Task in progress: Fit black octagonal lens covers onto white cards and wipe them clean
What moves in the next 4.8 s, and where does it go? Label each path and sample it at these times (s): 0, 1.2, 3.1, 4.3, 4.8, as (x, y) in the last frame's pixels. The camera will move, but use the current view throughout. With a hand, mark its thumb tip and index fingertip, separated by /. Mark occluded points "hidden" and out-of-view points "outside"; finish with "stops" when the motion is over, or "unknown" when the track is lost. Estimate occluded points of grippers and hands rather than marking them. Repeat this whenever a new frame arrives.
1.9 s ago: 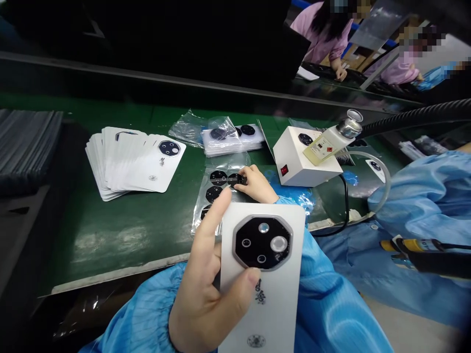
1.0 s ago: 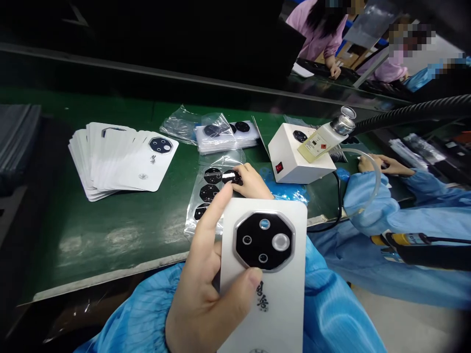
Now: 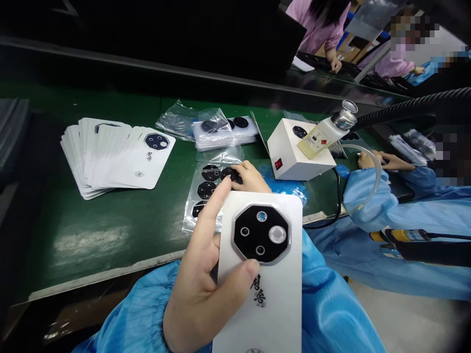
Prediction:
white card with octagonal camera frame: (259, 280) (263, 285) (233, 260) hidden (239, 267)
black octagonal lens cover: (230, 176) (232, 175) (242, 223) (245, 228) (246, 232)
left hand: (256, 253)/(227, 183) (259, 258)/(231, 191) (222, 224)/(219, 184) unknown
right hand: (228, 179)/(229, 168) (229, 179)/(232, 168) (243, 241)/(250, 206) (247, 251)/(251, 215) (251, 254)/(251, 217)

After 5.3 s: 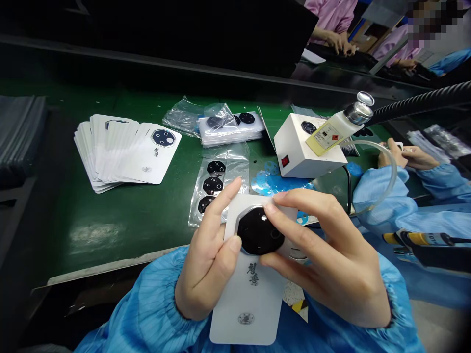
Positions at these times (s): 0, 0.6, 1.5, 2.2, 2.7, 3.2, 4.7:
white card with octagonal camera frame: (252, 272) (253, 271) (257, 269) (258, 267) (255, 262) (255, 262) (255, 277)
left hand: (240, 231)/(238, 179) (244, 229)/(241, 181) (256, 240)/(243, 187) (256, 242)/(242, 198) (258, 240)/(257, 232) (255, 243)/(254, 259) (255, 257)/(257, 271)
right hand: (267, 253)/(268, 212) (266, 250)/(269, 212) (270, 261)/(273, 210) (275, 219)/(282, 230) (277, 219)/(284, 231) (273, 237)/(267, 248) (258, 260)/(266, 268)

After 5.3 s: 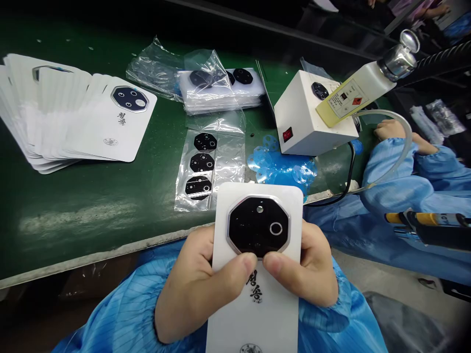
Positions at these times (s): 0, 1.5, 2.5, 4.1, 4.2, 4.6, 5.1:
white card with octagonal camera frame: (256, 282) (249, 276) (244, 272) (185, 332) (190, 310) (196, 239) (184, 182)
black octagonal lens cover: (258, 227) (251, 226) (251, 232) (231, 285) (229, 264) (221, 198) (188, 161)
left hand: (260, 252)/(256, 264) (255, 249)/(250, 266) (218, 241)/(233, 237) unknown
right hand: (261, 260)/(269, 267) (252, 251)/(257, 261) (249, 258)/(241, 262) (259, 291)/(268, 295) (246, 261)/(259, 274) (228, 176)/(242, 194) (179, 138)/(201, 150)

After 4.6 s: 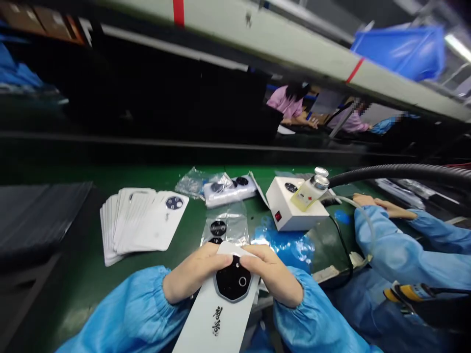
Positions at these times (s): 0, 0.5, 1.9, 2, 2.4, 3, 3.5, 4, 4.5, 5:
white card with octagonal camera frame: (219, 314) (210, 266) (201, 274) (203, 274) (213, 253) (227, 195) (250, 174) (254, 186) (258, 185) (255, 178)
black octagonal lens cover: (233, 278) (213, 250) (208, 245) (207, 242) (214, 227) (226, 178) (251, 160) (253, 177) (257, 180) (251, 179)
white card with octagonal camera frame: (166, 222) (166, 222) (166, 222) (166, 222) (166, 222) (166, 222) (166, 222) (166, 222) (164, 224) (172, 214)
small stack of white cards with lens covers: (260, 190) (260, 190) (260, 190) (260, 190) (260, 190) hidden hidden hidden (255, 186) (253, 176)
left hand: (240, 258)/(235, 276) (213, 230)/(216, 239) (212, 225)/(216, 228) (210, 222)/(216, 226) (212, 229)/(216, 235) (201, 214)/(205, 213) (192, 212)/(192, 207) (179, 215)/(173, 203) (168, 205)/(162, 194) (168, 194)/(173, 193)
right hand: (237, 262)/(246, 275) (209, 237)/(220, 242) (206, 230)/(218, 237) (209, 227)/(217, 235) (215, 226)/(217, 228) (230, 178)/(227, 181) (249, 165)/(250, 167) (251, 179)/(256, 178) (251, 189)/(255, 187) (252, 186)/(257, 181)

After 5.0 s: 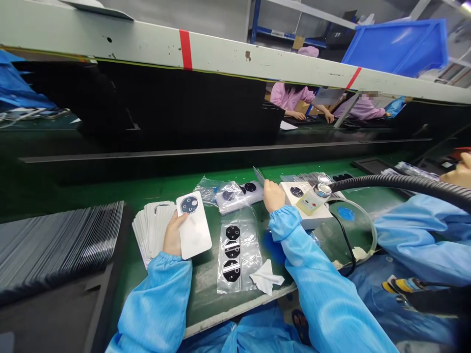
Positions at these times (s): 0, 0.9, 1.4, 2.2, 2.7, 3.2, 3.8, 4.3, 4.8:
white card with octagonal camera frame: (262, 183) (255, 192) stops
black octagonal lens cover: (258, 183) (247, 182) stops
white card with octagonal camera frame: (194, 225) (235, 254) (240, 263) (258, 262) (277, 270) (278, 265) (275, 266) (272, 265) (263, 253)
blue protective film: (189, 205) (237, 230) (242, 240) (266, 245) (284, 249) (287, 257) (282, 257) (274, 242) (269, 254)
small stack of white cards with lens covers: (260, 182) (247, 191) stops
left hand: (188, 208)/(191, 206) (232, 234)/(234, 227) (242, 245)/(242, 238) (269, 250)/(266, 245) (281, 263)/(284, 253) (281, 267)/(282, 265) (277, 267)/(278, 268) (272, 252)/(260, 218) (267, 243)/(252, 216)
right hand: (260, 192)/(264, 186) (246, 232)/(240, 225) (253, 239)/(246, 230) (277, 234)/(277, 237) (296, 246)/(298, 250) (298, 248)/(300, 250) (294, 246)/(295, 251) (282, 241)/(281, 246) (281, 260)/(279, 265)

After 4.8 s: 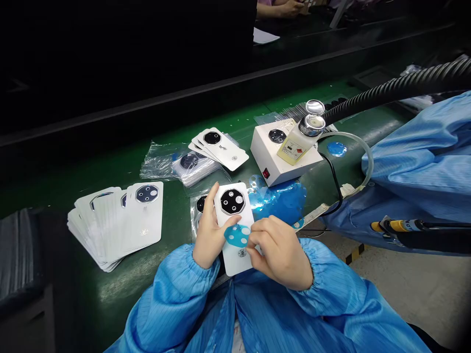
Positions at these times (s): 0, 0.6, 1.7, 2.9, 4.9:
white card with octagonal camera frame: (235, 228) (247, 243) hidden (179, 229) (174, 264)
blue protective film: (237, 235) (276, 201) hidden hidden hidden
white wiping cloth: hidden hidden (225, 242) (240, 244) hidden
left hand: (240, 214)/(217, 184) (252, 231)/(227, 190) unknown
right hand: (253, 239)/(252, 247) (278, 200)/(273, 199) (235, 239)/(237, 228) (237, 249)/(234, 243) (244, 238)/(243, 241)

